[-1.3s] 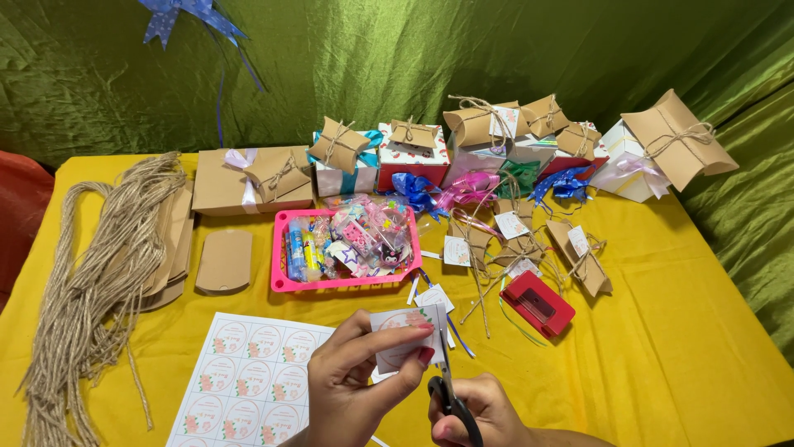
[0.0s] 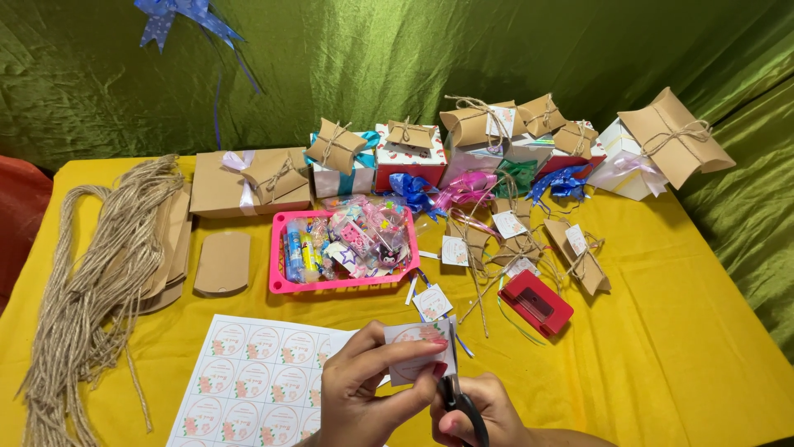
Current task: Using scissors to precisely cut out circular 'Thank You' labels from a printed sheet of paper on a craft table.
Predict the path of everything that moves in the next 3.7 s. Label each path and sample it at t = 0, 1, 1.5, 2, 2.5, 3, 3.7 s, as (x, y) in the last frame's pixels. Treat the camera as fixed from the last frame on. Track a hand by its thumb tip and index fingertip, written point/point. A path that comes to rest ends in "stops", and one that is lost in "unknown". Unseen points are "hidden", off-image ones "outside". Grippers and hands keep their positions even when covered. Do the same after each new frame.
black-handled scissors: (454, 387) (448, 392) (464, 395) (469, 395) (493, 397) (404, 428) (388, 410)
floral thank-you label: (417, 351) (398, 344) (431, 370) (435, 373) (415, 364) (327, 368) (407, 334)
left hand: (439, 367)/(438, 343) (420, 365)/(417, 340) (447, 391)/(452, 354) (448, 392)/(457, 359) (431, 383)/(436, 350) (365, 389)/(303, 336) (403, 345)/(402, 322)
right hand: (445, 422)/(446, 427) (444, 438)/(425, 425) (461, 437)/(449, 428) (464, 432)/(447, 423) (478, 446)/(465, 432) (418, 439)/(420, 416) (378, 372)/(377, 359)

